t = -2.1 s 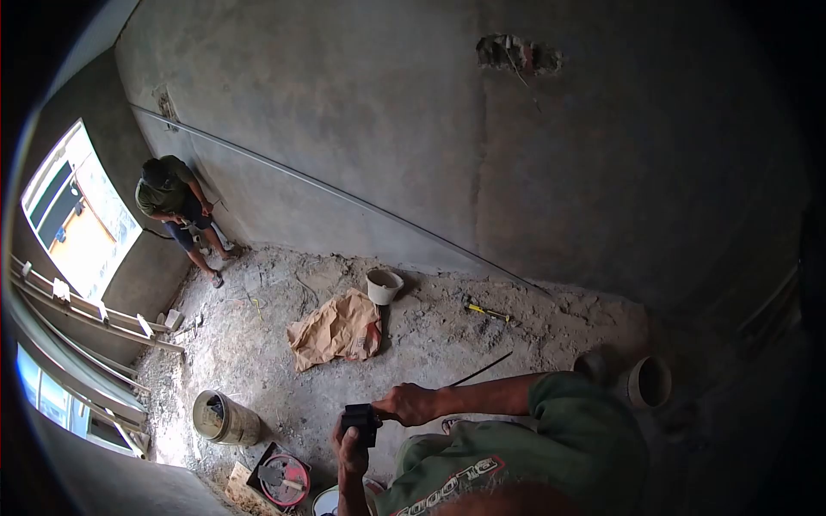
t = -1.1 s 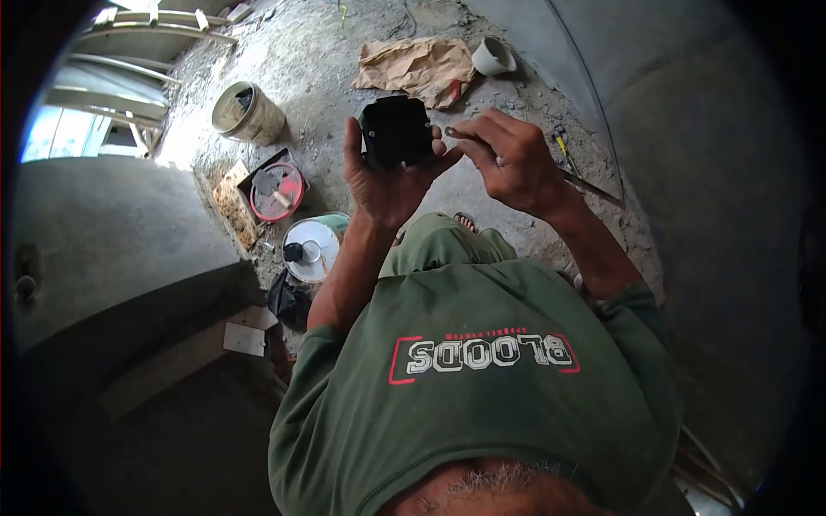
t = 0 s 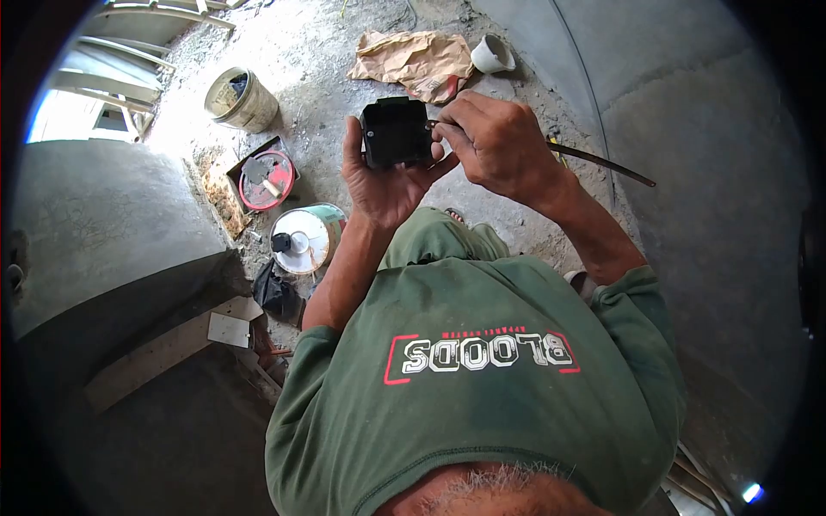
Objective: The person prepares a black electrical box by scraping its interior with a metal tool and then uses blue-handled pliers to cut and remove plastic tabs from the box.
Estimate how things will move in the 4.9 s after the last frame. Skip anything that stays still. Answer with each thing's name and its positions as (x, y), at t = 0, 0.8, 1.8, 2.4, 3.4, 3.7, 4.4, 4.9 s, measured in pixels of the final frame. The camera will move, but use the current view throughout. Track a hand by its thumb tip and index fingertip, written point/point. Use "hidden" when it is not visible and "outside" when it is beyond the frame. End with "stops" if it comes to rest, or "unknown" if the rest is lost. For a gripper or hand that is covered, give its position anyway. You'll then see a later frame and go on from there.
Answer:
black electrical box: (395, 133) (407, 148) (422, 187) (284, 255) (192, 177) (197, 163) (226, 153) (223, 149)
thin metal hacksaw blade: (558, 148) (553, 139) hidden (309, 224) (224, 153) (212, 143) (237, 135) (235, 132)
left hand: (342, 117)/(415, 106) (364, 126)/(412, 117) (405, 177)/(428, 172) (264, 258)/(281, 236) (177, 191)/(193, 177) (183, 173)/(201, 166) (214, 164)/(230, 158) (211, 160)/(228, 153)
right hand: (442, 133)/(452, 122) (455, 153)/(460, 150) (460, 183)/(463, 185) (293, 233)/(300, 226) (214, 127)/(207, 127) (242, 78)/(238, 76) (242, 113)/(244, 113) (212, 101)/(210, 102)

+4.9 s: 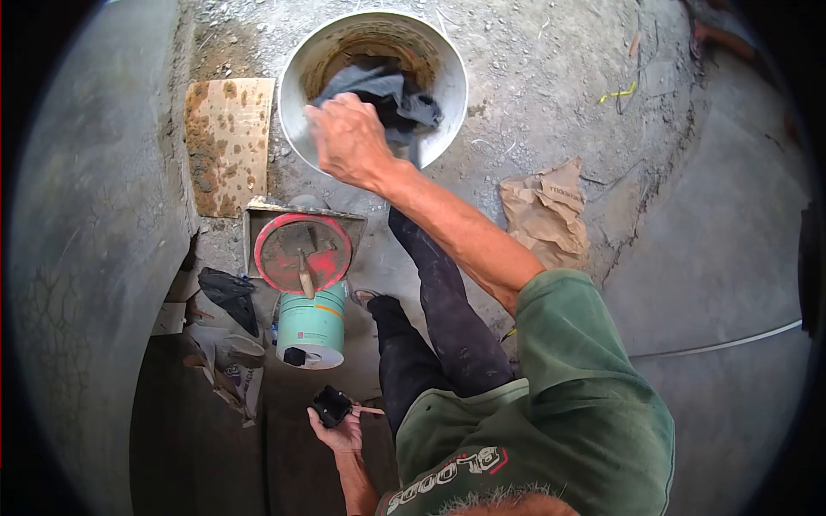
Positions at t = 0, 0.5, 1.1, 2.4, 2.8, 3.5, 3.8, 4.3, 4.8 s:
black electrical box: (330, 405) (331, 403) (341, 404) (325, 421) (366, 425) (336, 385) (315, 380) (309, 469) outside
thin metal hacksaw blade: (364, 409) (363, 407) (378, 404) (329, 392) (381, 419) (346, 375) (325, 370) (324, 356) (324, 356)
blue-handled pliers: (269, 274) (269, 274) (269, 274) (269, 274) (269, 274) (265, 262) (257, 329) (331, 471) outside
dark grey plastic bag: (381, 99) (349, 107) stops
left hand: (305, 407)/(326, 388) (306, 402)/(328, 386) (319, 404)/(336, 388) (319, 427)/(325, 404) (361, 434)/(366, 415) (336, 384)/(330, 376) (314, 383)/(308, 374) (304, 473)/(299, 464) outside
right hand: (321, 131)/(314, 118) (277, 155)/(280, 132) (373, 263)/(380, 250) (281, 311)/(274, 308) (274, 275)/(273, 267) (269, 262)/(267, 256) (259, 326)/(261, 322) (354, 473)/(349, 468) (379, 512)/outside

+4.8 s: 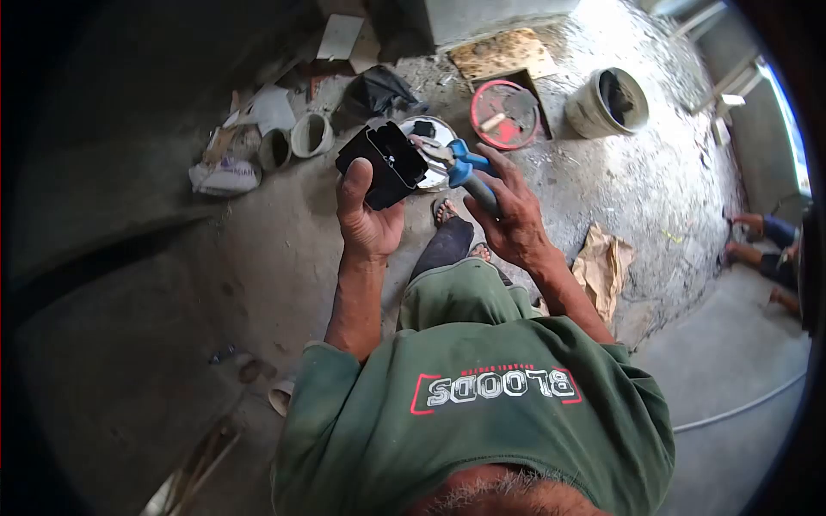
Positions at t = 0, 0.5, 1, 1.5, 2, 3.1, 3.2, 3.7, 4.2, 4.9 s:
black electrical box: (382, 164) (425, 261) (330, 274) (367, 294) (376, 306) (403, 320) (371, 277) (400, 256) (410, 266) (427, 294)
blue-handled pliers: (460, 164) (509, 258) (423, 276) (449, 302) (449, 315) (521, 318) (533, 364) (477, 379) (453, 394) (470, 379)
left hand: (350, 165)/(383, 127) (427, 307)/(418, 195) (340, 322)/(315, 204) (384, 338)/(347, 228) (398, 346)/(352, 245) (420, 339)/(443, 263) (304, 248)/(426, 229) (355, 189)/(464, 249) (370, 203)/(472, 251) (428, 253)/(478, 266)
right hand: (469, 202)/(470, 168) (516, 277)/(529, 262) (454, 300)/(455, 283) (475, 321)/(485, 308) (482, 336)/(491, 321) (504, 336)/(527, 334) (502, 371)/(528, 355) (474, 400)/(462, 362) (480, 406)/(457, 380) (485, 394)/(483, 367)

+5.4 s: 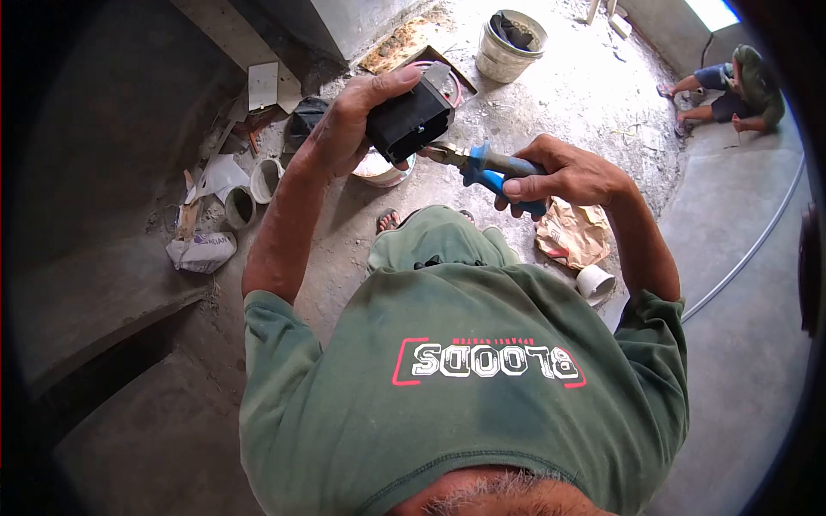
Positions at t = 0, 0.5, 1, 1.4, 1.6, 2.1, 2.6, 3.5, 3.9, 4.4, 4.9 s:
black electrical box: (409, 119) (390, 112) (294, 246) (282, 269) (271, 275) (263, 258) (266, 238) (325, 150) (317, 142) (313, 140) (318, 148)
thin metal hacksaw blade: (380, 153) (380, 153) (380, 153) (380, 153) (380, 153) (392, 162) (391, 163) (381, 166) (394, 155) (449, 265) (454, 274)
blue-handled pliers: (480, 166) (480, 163) (453, 197) (388, 155) (369, 145) stops
left hand: (409, 63)/(434, 95) (387, 67)/(419, 93) (279, 245)/(295, 232) (262, 269)/(289, 261) (258, 275)/(277, 271) (262, 258)/(269, 257) (257, 240)/(277, 235) (279, 177)/(351, 137) (296, 194)/(324, 83) (294, 186)/(326, 72) (295, 192)/(341, 83)
right hand: (502, 189)/(509, 197) (499, 190)/(508, 194) (445, 190)/(458, 210) (392, 160)/(399, 157) (377, 145)/(378, 143) (360, 158)/(360, 155) (345, 158)/(343, 153) (390, 182)/(391, 176) (391, 173)/(396, 175) (369, 164)/(371, 180) (373, 174)/(375, 190)

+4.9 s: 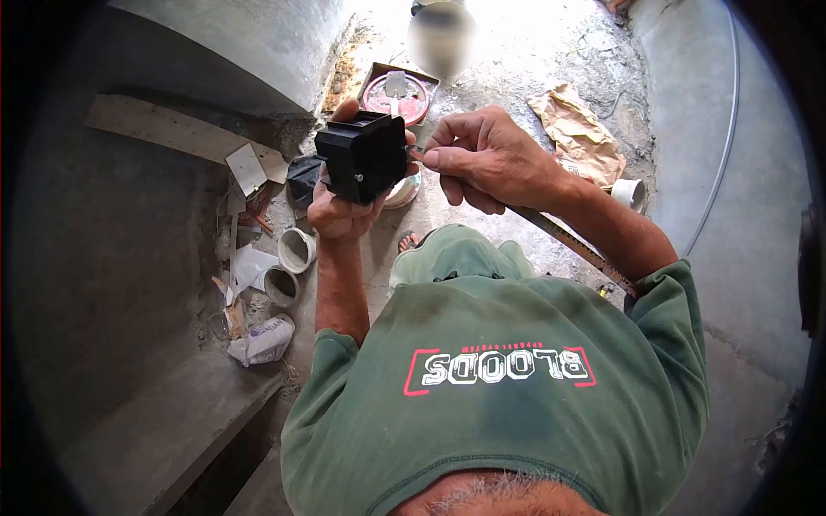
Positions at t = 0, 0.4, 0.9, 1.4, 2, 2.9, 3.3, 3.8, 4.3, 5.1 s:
black electrical box: (363, 156) (370, 170) (388, 185) (385, 151) (398, 150) (404, 147) (404, 151) (435, 177) (416, 170) (416, 165)
thin metal hacksaw blade: (529, 215) (536, 228) (552, 238) (436, 162) (574, 161) (578, 164) (585, 153) (568, 114) (433, 144) (609, 168)
left hand: (360, 203)/(354, 95) (366, 217)/(365, 108) (381, 229)/(391, 123) (359, 184)/(400, 130) (334, 151)/(407, 123) (349, 143)/(410, 122) (367, 147)/(411, 124) (415, 147)/(455, 170) (369, 166)/(427, 141) (376, 157)/(422, 133)
right hand: (427, 152)/(433, 167) (437, 170)/(441, 182) (450, 185)/(459, 186) (455, 179)/(455, 173) (463, 173)/(465, 168) (470, 172)/(475, 167) (463, 179)/(465, 171) (470, 201)/(471, 193) (443, 150)/(452, 147) (442, 138)/(453, 134)

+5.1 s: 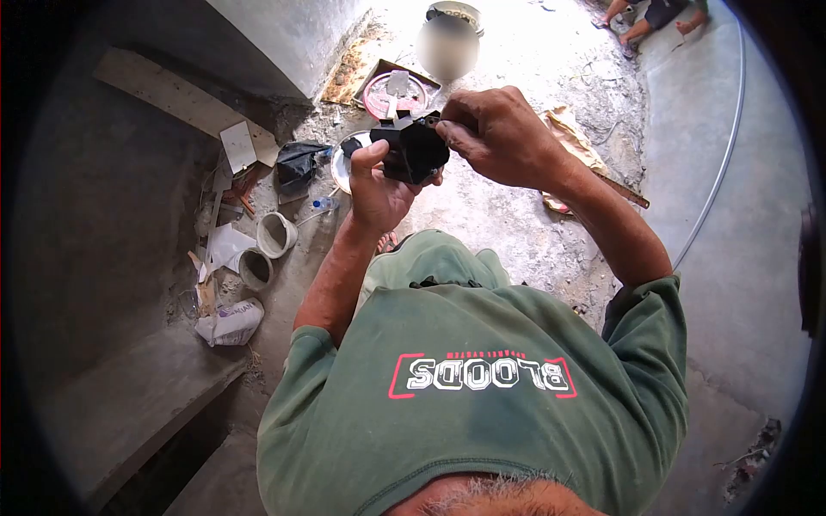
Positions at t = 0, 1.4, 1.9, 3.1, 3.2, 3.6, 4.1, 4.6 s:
black electrical box: (412, 148) (425, 179) (443, 181) (397, 189) (399, 191) (403, 202) (406, 208) (405, 216)
thin metal hacksaw blade: (598, 175) hidden hidden (451, 172) (447, 176) (444, 184) (441, 187) (519, 268)
left hand: (374, 135)/(422, 120) (402, 147)/(438, 161) (436, 176)/(452, 168) (375, 176)/(414, 154) (382, 180)/(411, 155) (409, 212)/(408, 158) (415, 220)/(408, 163) (419, 239)/(403, 174)
right hand: (441, 124)/(453, 123) (452, 161)/(465, 149) (466, 156)/(475, 156) (453, 177)/(460, 176) (452, 180)/(461, 185) (449, 186)/(449, 197) (447, 189)/(452, 197) (442, 194)/(446, 205)

